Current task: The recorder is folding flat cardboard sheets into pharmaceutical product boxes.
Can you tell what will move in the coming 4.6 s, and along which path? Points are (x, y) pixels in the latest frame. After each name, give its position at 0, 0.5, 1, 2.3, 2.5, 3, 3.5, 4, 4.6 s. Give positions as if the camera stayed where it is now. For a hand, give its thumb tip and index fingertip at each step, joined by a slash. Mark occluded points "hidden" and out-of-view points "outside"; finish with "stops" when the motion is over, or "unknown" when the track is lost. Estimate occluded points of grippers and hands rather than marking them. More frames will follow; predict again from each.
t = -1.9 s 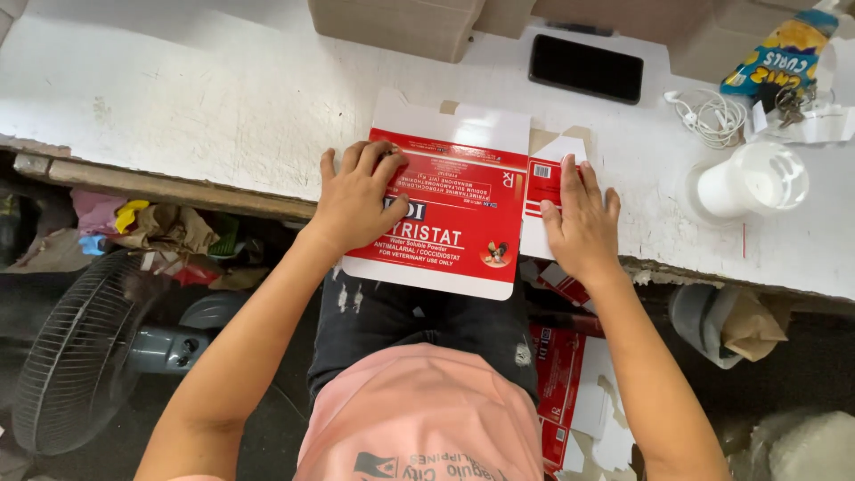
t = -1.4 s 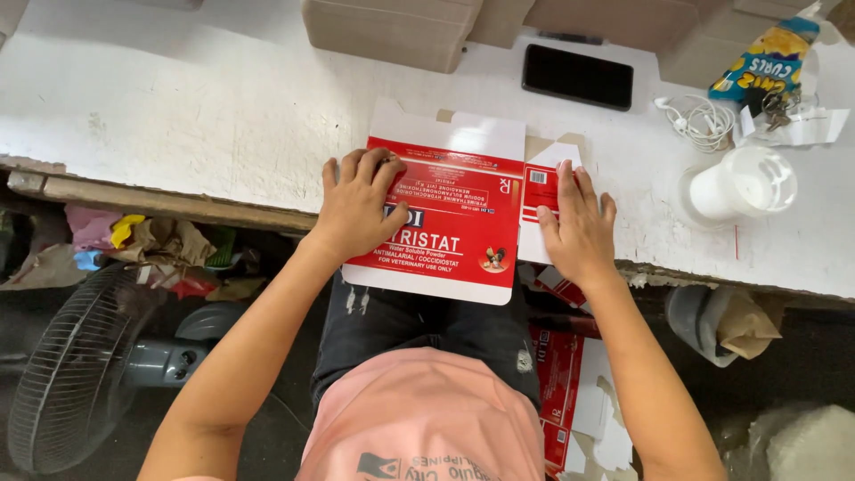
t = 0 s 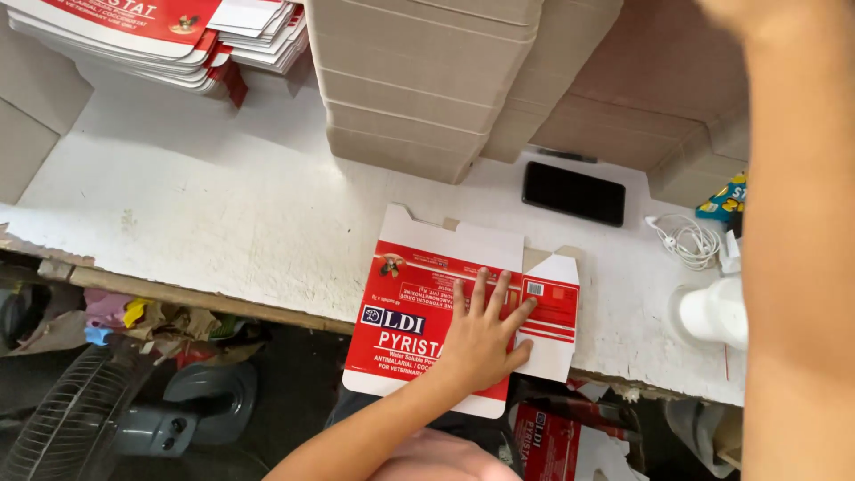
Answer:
red and white cardboard box blank: hidden hidden hidden (338, 278) (461, 321) (469, 322) (456, 325) (463, 328) (463, 328)
left hand: (530, 342)/(531, 296) (526, 348)/(527, 300) (528, 347)/(529, 298) (414, 323)/(409, 292) (424, 329)/(420, 282) (426, 333)/(424, 289) (426, 371)/(432, 330) (437, 437)/(446, 349) (441, 436)/(444, 353)

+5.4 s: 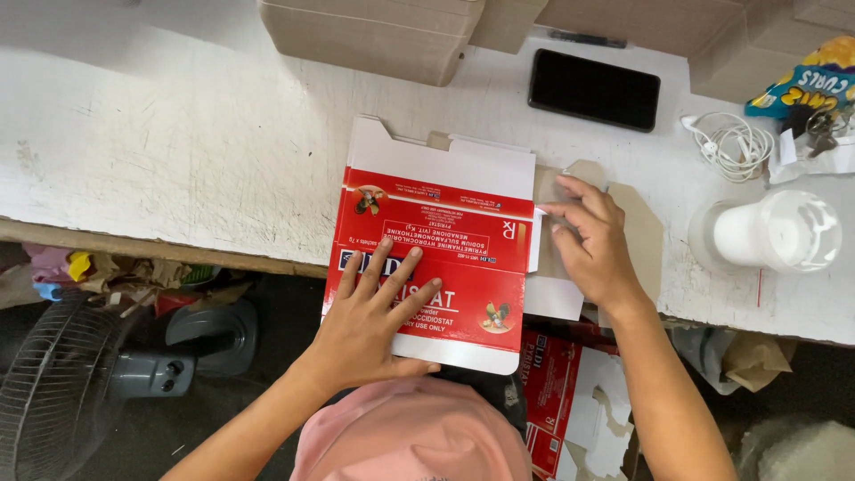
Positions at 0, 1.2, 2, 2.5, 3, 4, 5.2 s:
red and white cardboard box blank: hidden hidden hidden hidden hidden (390, 223) (451, 247)
left hand: (438, 367)/(436, 283) (398, 278)/(383, 217) (532, 287)/(534, 231) (534, 287)/(536, 231) (533, 287)/(535, 230) (468, 264)/(466, 251) (401, 261)/(388, 205)
right hand: (557, 232)/(542, 214) (550, 254)/(578, 204) (572, 216)/(618, 133) unknown

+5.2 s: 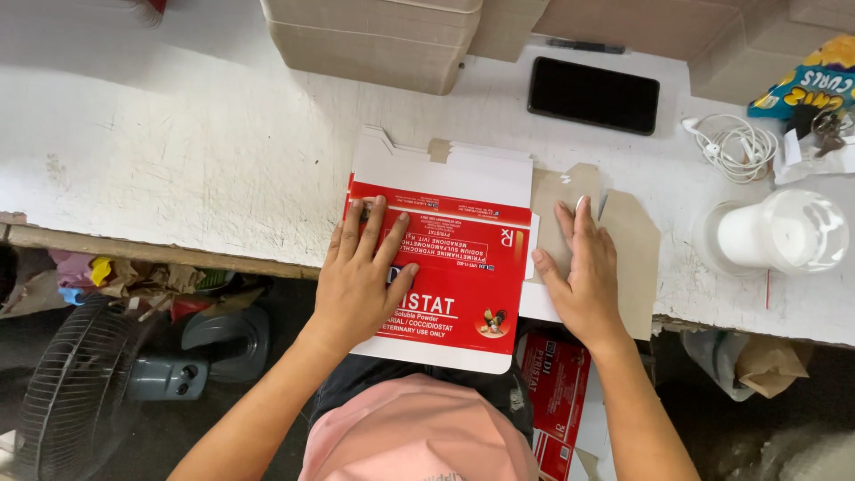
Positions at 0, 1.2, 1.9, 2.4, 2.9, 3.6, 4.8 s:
left hand: (413, 268)/(401, 214) (437, 378)/(432, 277) (440, 380)/(432, 284) (441, 378)/(433, 283) (399, 293)/(418, 251) (401, 285)/(381, 217) (531, 293)/(531, 235)
right hand: (536, 254)/(589, 196) (743, 253)/(778, 235) (552, 238)/(545, 224) (558, 284)/(542, 271) (680, 277)/(688, 224) (543, 262)/(572, 216) unknown

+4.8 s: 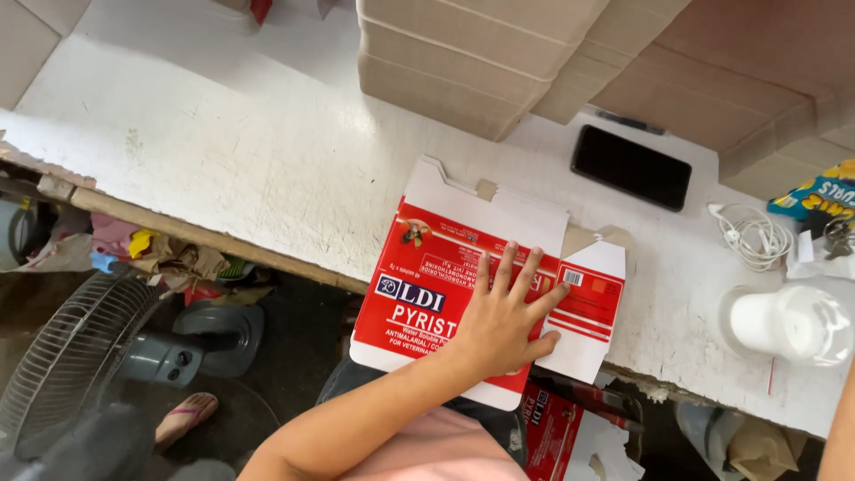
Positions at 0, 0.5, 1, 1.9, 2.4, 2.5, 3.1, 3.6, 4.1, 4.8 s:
red and white cardboard box blank: hidden hidden hidden (463, 281) (511, 313) (509, 312) (493, 298) (488, 292) (493, 300) (494, 299)
left hand: (557, 336)/(566, 281) (560, 336)/(568, 281) (558, 336)/(564, 282) (430, 305)/(432, 274) (465, 308)/(470, 254) (465, 308)/(459, 249) (442, 297)/(425, 233) (451, 390)/(468, 304) (451, 399)/(468, 312) (448, 396)/(468, 309)

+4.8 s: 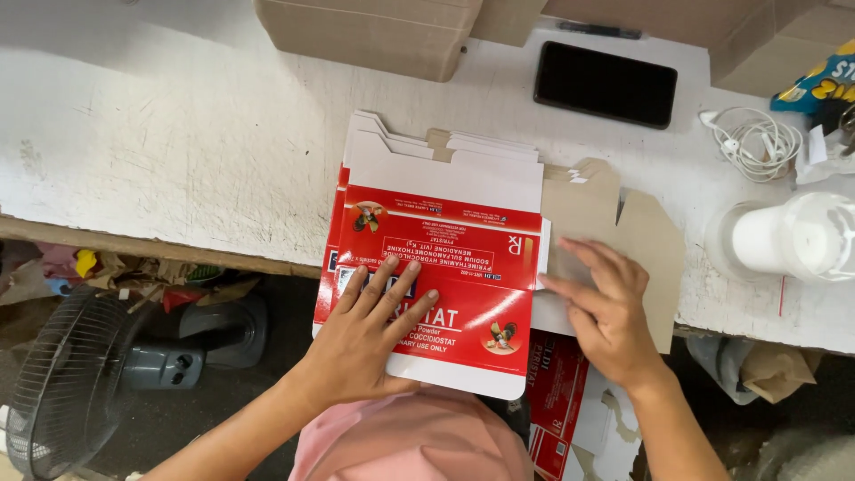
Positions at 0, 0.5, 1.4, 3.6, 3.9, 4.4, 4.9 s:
red and white cardboard box blank: (461, 274) (458, 266) (455, 257) (439, 274) stops
red and white cardboard box blank: hidden hidden hidden hidden (371, 325) (407, 258) (449, 306)
left hand: (426, 385)/(432, 291) (384, 284)/(367, 217) (396, 271)/(380, 213) (524, 318)/(528, 264) (522, 311)/(520, 277) (411, 281)/(406, 263) (381, 290)/(372, 232)
right hand: (572, 299)/(545, 278) (690, 292)/(712, 238) (547, 262)/(575, 214) unknown

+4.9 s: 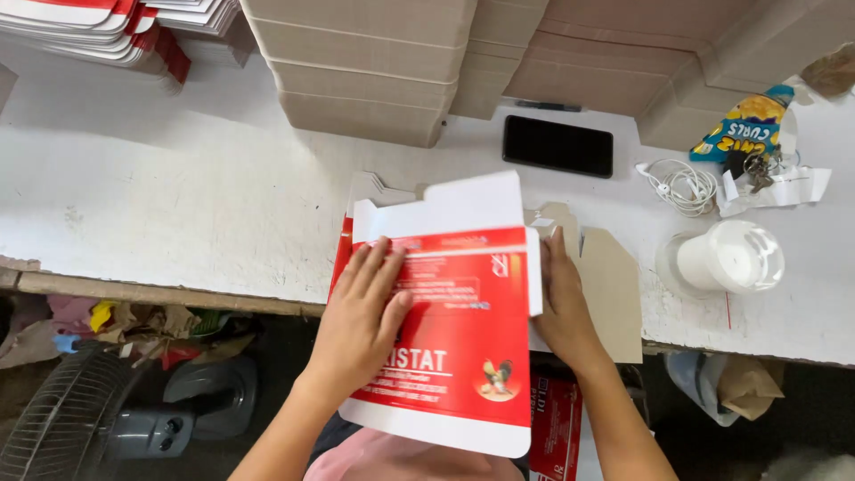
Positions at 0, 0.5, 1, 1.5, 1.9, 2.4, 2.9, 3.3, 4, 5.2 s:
red and white cardboard box blank: (454, 314) (454, 302) (454, 299) (456, 298) (457, 302) (459, 300) (461, 297) (461, 299) (450, 287) (448, 289)
left hand: (400, 292)/(393, 247) (411, 300)/(381, 247) (412, 308)/(384, 242) (447, 406)/(442, 325) (452, 402)/(441, 324) (453, 400)/(442, 323) (453, 396)/(442, 321) (420, 338)/(400, 272) (392, 307)/(373, 253) (528, 323)/(524, 268)
right hand: (533, 280)/(560, 226) (532, 283)/(564, 224) (523, 287)/(557, 229) (522, 287)/(558, 229) (573, 274)/(576, 228) (550, 281)/(531, 261) (558, 315)/(531, 293) (635, 300)/(654, 268) (535, 289)/(555, 245) unknown

